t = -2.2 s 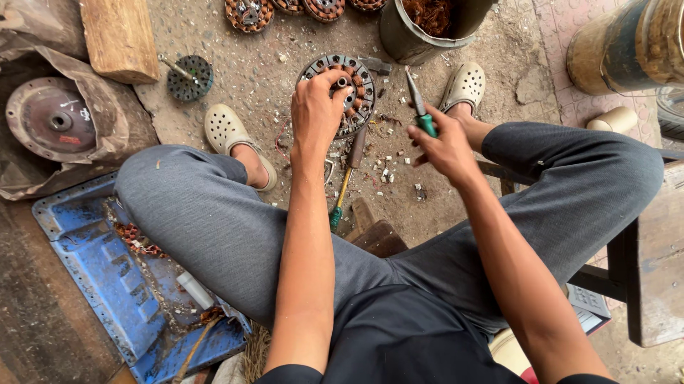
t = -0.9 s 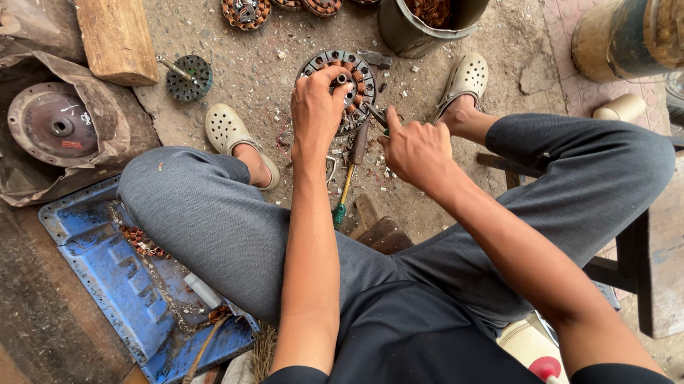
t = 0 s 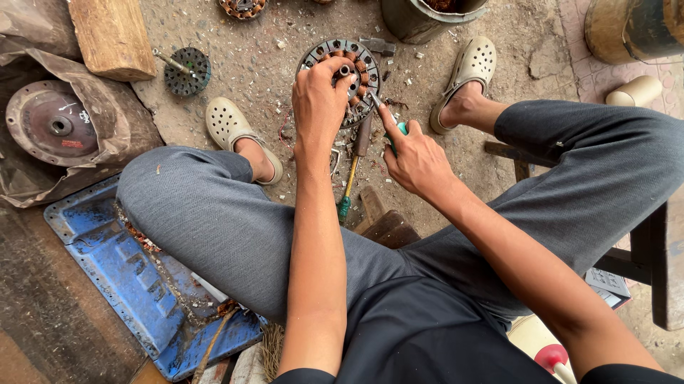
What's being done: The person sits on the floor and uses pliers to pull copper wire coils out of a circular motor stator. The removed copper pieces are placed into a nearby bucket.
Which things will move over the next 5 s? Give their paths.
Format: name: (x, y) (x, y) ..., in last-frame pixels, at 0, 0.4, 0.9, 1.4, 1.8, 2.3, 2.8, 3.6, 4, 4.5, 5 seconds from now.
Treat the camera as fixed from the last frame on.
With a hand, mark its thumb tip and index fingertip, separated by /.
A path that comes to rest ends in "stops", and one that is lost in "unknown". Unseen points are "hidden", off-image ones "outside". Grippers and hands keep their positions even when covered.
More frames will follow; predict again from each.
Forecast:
green-handled pliers: (389, 117) (387, 120) (377, 97) (368, 103) (370, 108) (384, 100) (390, 121) (400, 153) (393, 129) (408, 101) (442, 100)
left hand: (353, 74)/(349, 61) (354, 74)/(348, 63) (354, 74)/(350, 61) (354, 74)/(352, 64) (352, 79)/(335, 54) (354, 69)/(322, 52) (342, 62)/(322, 52) (341, 57)/(319, 46) (338, 56)/(317, 47) stops
right hand: (389, 148)/(384, 102) (388, 147)/(385, 103) (396, 112)/(401, 116) (393, 124)/(380, 108) (385, 133)/(386, 124) (409, 122)/(383, 87) (385, 152)/(381, 107) (407, 175)/(390, 130) (402, 159)/(393, 117) (426, 129)/(385, 96) (426, 122)/(435, 82)

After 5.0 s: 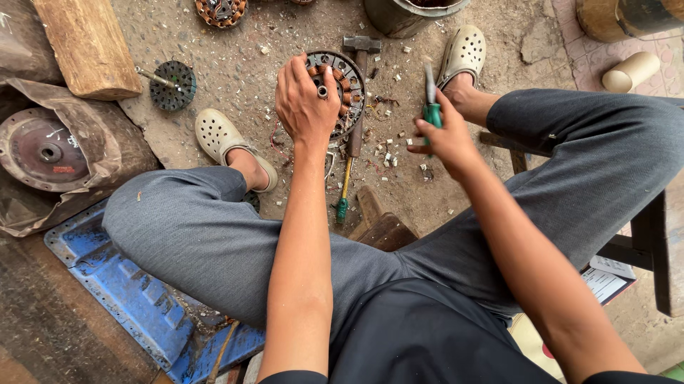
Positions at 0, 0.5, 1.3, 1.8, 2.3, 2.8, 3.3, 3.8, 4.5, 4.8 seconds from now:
green-handled pliers: (432, 105) (396, 104) (414, 120) (385, 137) (396, 109) (390, 142) (411, 103) (401, 99) (404, 100) (402, 107)
round motor stator with copper coils and metal rim: (325, 94) (324, 90) (323, 91) (334, 87) (332, 78) (333, 78) (334, 78) stops
left hand: (323, 66)/(303, 58) (325, 66)/(303, 57) (326, 64)/(303, 55) (333, 91)/(316, 49) (337, 97)/(307, 46) (343, 77)/(309, 37) (342, 79)/(308, 38) (341, 79)/(308, 39) (342, 80)/(309, 37) (345, 85)/(313, 41)
right hand: (417, 127)/(424, 87) (414, 130)/(379, 93) (423, 143)/(424, 123) (382, 155)/(384, 141) (413, 127)/(383, 90) (401, 147)/(372, 122) (431, 120)/(396, 89) (418, 116)/(386, 83) (414, 110)/(399, 83) (416, 113)/(387, 91)

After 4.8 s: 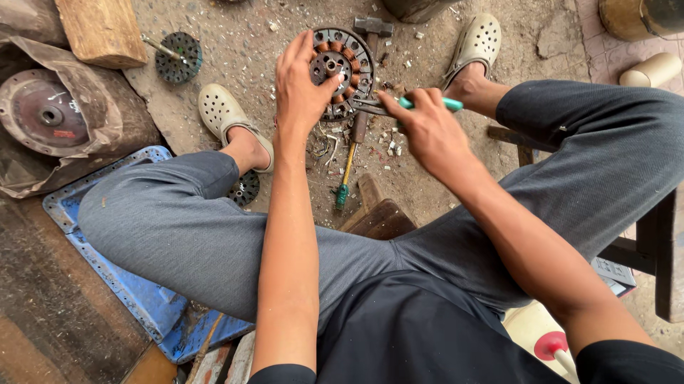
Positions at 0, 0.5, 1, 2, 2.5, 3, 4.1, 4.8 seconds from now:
green-handled pliers: (395, 106) (386, 105) (383, 161) (394, 129) (388, 154) (392, 104) (385, 104) (382, 95)
left hand: (339, 79)/(306, 31) (339, 77)/(307, 28) (343, 73)/(313, 27) (343, 79)/(312, 31) (336, 68)/(332, 55) (338, 69)/(327, 57) (346, 66)/(334, 48) (347, 67)/(333, 54)
right hand: (409, 112)/(380, 88) (405, 122)/(369, 91) (388, 172)/(355, 149) (398, 145)/(376, 108) (383, 164)/(378, 148) (405, 132)/(387, 89) (409, 116)/(385, 89) (413, 114)/(385, 78)

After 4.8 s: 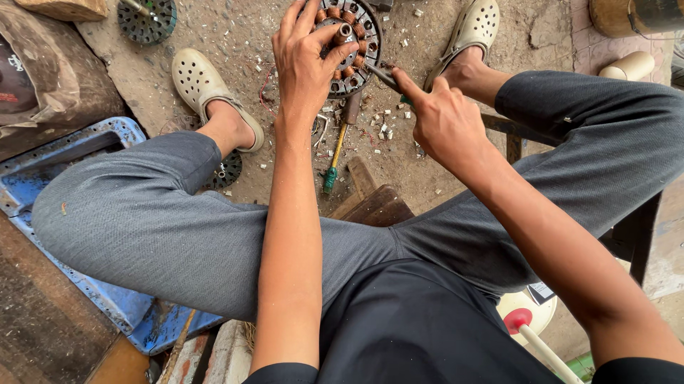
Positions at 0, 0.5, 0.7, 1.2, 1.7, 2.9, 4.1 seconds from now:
green-handled pliers: (395, 84) (397, 94) (395, 92) (382, 73) (472, 177) (410, 116) (441, 87)
round motor stator with copper coils and metal rim: (335, 45) (334, 48) (333, 48) (337, 46) (434, 134) (296, 68) (338, 68)
left hand: (357, 49)/(342, 31) (357, 46)/(342, 30) (358, 47)/(342, 33) (362, 50)/(343, 32) (461, 136)/(460, 103) (299, 90)/(296, 10) (376, 110)/(371, 112)
right hand: (428, 109)/(400, 65) (418, 114)/(400, 80) (419, 107)/(396, 71) (408, 85)/(399, 51) (463, 205)/(447, 154) (397, 154)/(383, 103) (425, 101)/(425, 80)

